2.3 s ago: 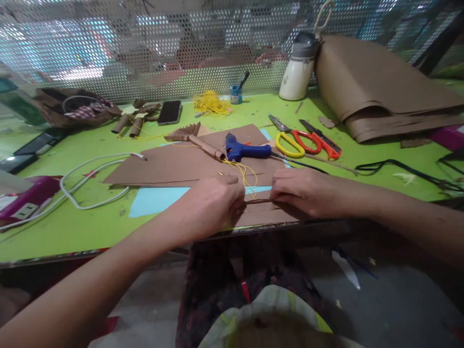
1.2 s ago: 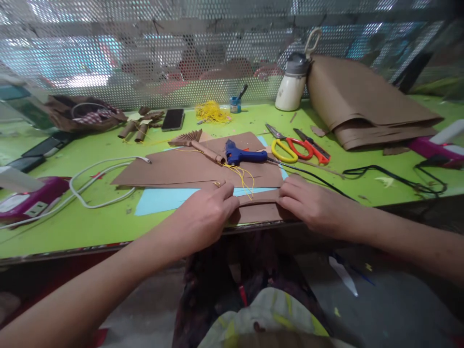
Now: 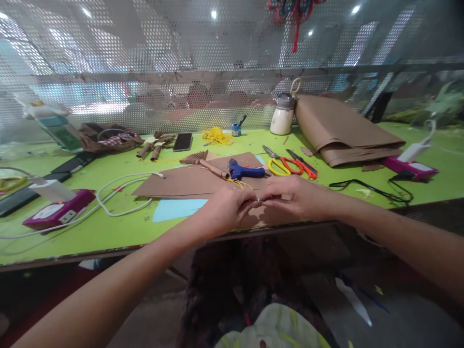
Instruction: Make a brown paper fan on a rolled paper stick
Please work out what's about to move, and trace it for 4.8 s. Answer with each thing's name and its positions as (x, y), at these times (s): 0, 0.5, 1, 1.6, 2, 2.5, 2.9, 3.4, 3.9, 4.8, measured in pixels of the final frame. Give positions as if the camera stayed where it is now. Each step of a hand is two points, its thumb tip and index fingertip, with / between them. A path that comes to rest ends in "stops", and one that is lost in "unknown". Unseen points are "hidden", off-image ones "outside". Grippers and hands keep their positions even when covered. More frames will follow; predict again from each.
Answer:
pleated brown paper: (259, 201) (259, 204) (257, 206) (257, 204) (269, 193) (252, 201) (260, 211) (259, 212) (258, 213) (258, 208)
left hand: (253, 205)/(253, 210) (250, 208)/(249, 213) (248, 210)/(244, 219) (243, 212)/(238, 221) (251, 210)/(249, 219) (244, 178)/(247, 182) (254, 213)/(249, 222) (256, 213)/(256, 218) (253, 212)/(254, 217) (241, 217)/(244, 224)
right hand: (266, 203)/(259, 206) (267, 205)/(267, 209) (272, 208)/(274, 210) (273, 204)/(279, 207) (265, 211)/(254, 204) (265, 216)/(273, 220) (269, 213)/(269, 217) (265, 211)/(264, 216) (264, 213)/(262, 216) (278, 212)/(276, 217)

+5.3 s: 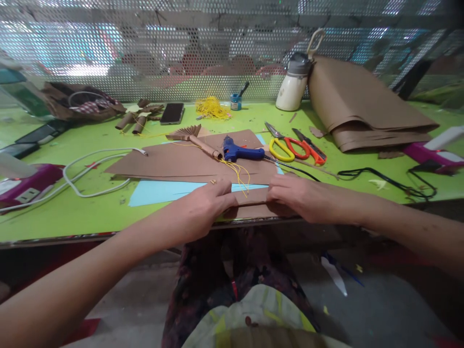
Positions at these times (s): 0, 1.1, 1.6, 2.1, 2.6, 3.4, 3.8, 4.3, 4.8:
pleated brown paper: (252, 197) (258, 200) (250, 198) (246, 190) (230, 160) (229, 152) (230, 158) (228, 156) (223, 152)
left hand: (219, 209)/(232, 215) (240, 210)/(230, 213) (234, 204)/(235, 206) (235, 201)/(236, 205) (228, 167)/(231, 181) (214, 167)/(221, 149) (221, 167)/(230, 169) (217, 164)/(220, 177) (212, 160)/(208, 174)
right hand: (283, 202)/(276, 209) (286, 211)/(274, 213) (262, 212)/(250, 182) (251, 198)/(242, 194) (233, 160)/(231, 158) (233, 159)/(230, 149) (229, 161)/(230, 158) (238, 149)/(241, 153) (247, 142)/(238, 145)

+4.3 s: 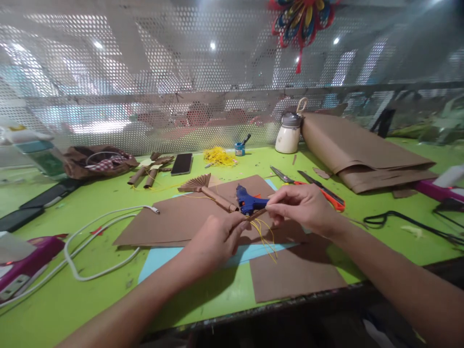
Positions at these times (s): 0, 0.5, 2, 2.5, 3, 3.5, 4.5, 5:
pleated brown paper: (256, 215) (251, 211) (242, 231) (244, 228) (239, 222) (239, 216) (235, 216) (236, 209)
left hand: (245, 224)/(247, 236) (241, 221)/(236, 236) (238, 204)/(233, 210) (232, 204)/(232, 212) (221, 200)/(220, 213) (216, 198)/(213, 209) (214, 195)/(213, 203) (239, 219)/(246, 217)
right hand: (269, 209)/(271, 212) (277, 201)/(265, 202) (236, 229)/(239, 242) (241, 226)/(241, 238) (239, 237)/(242, 241) (246, 220)/(253, 235) (246, 222)/(250, 234) (246, 219)/(246, 226)

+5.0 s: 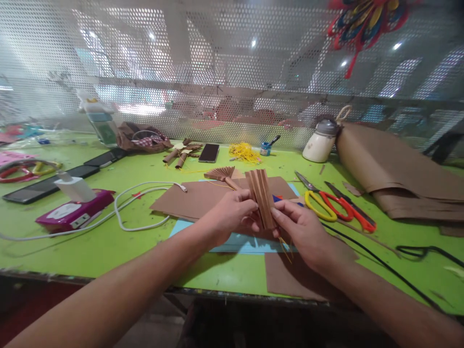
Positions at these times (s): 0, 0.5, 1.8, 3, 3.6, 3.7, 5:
pleated brown paper: (261, 199) (258, 192) (262, 188) (260, 194) (260, 200) (261, 199) (277, 202)
left hand: (263, 209)/(271, 209) (253, 200)/(258, 202) (263, 197)/(264, 200) (259, 191)/(255, 199) (262, 191)/(259, 199) (264, 192)/(261, 200) (277, 193)/(276, 205)
right hand: (270, 210)/(267, 218) (268, 216)/(272, 227) (267, 211)/(272, 223) (257, 215)/(259, 219) (257, 220)/(259, 224) (258, 219)/(259, 222) (281, 177)/(278, 180)

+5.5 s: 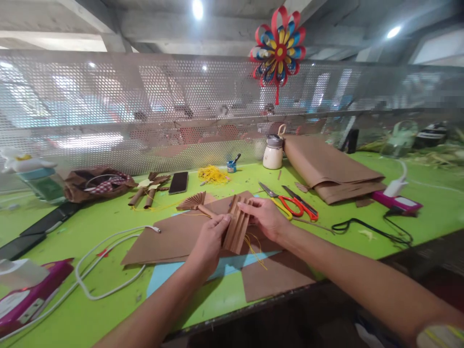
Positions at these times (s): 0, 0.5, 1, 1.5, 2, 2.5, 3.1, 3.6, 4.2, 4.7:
pleated brown paper: (238, 224) (224, 215) (213, 208) (220, 210) (217, 213) (212, 220) (215, 217) (219, 207) (192, 192) (191, 192)
large scissors with yellow and red handles: (278, 199) (278, 200) (280, 198) (255, 184) (240, 210) (240, 215) (239, 214) (243, 207) (237, 221) (236, 225)
left hand: (234, 215)/(239, 220) (223, 208)/(225, 214) (207, 203)/(213, 209) (213, 206)/(217, 217) (212, 205)/(214, 211) (200, 200)/(201, 213) (206, 203)/(210, 210) (221, 212)/(226, 213) (196, 198)/(198, 203) (197, 200)/(198, 207)
right hand: (239, 204)/(243, 210) (262, 193)/(265, 195) (277, 199)/(279, 200) (239, 202)/(245, 195) (216, 230)/(226, 207) (217, 233)/(221, 211) (216, 230)/(226, 207) (224, 218)/(232, 202) (219, 228)/(219, 225) (219, 237)/(218, 227)

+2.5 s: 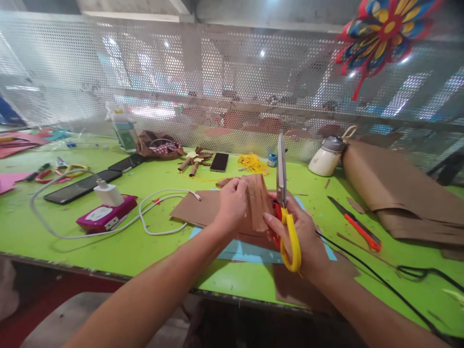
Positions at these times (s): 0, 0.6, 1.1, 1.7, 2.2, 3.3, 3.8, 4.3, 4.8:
pleated brown paper: (257, 202) (261, 200) (267, 191) (247, 167) stops
large scissors with yellow and red handles: (283, 207) (284, 206) (289, 200) (280, 212) (278, 215) stops
left hand: (248, 179)/(245, 191) (256, 183)/(257, 191) (271, 196)/(272, 200) (250, 174)/(250, 180) (253, 176)/(251, 184) (252, 175)/(250, 184) (251, 176)/(249, 184) (252, 175)/(251, 181) (252, 175)/(252, 180)
right hand: (263, 215)/(268, 196) (264, 212)/(273, 194) (272, 204)/(278, 191) (268, 212)/(262, 208) (264, 220)/(261, 210) (264, 220)/(259, 211) unknown

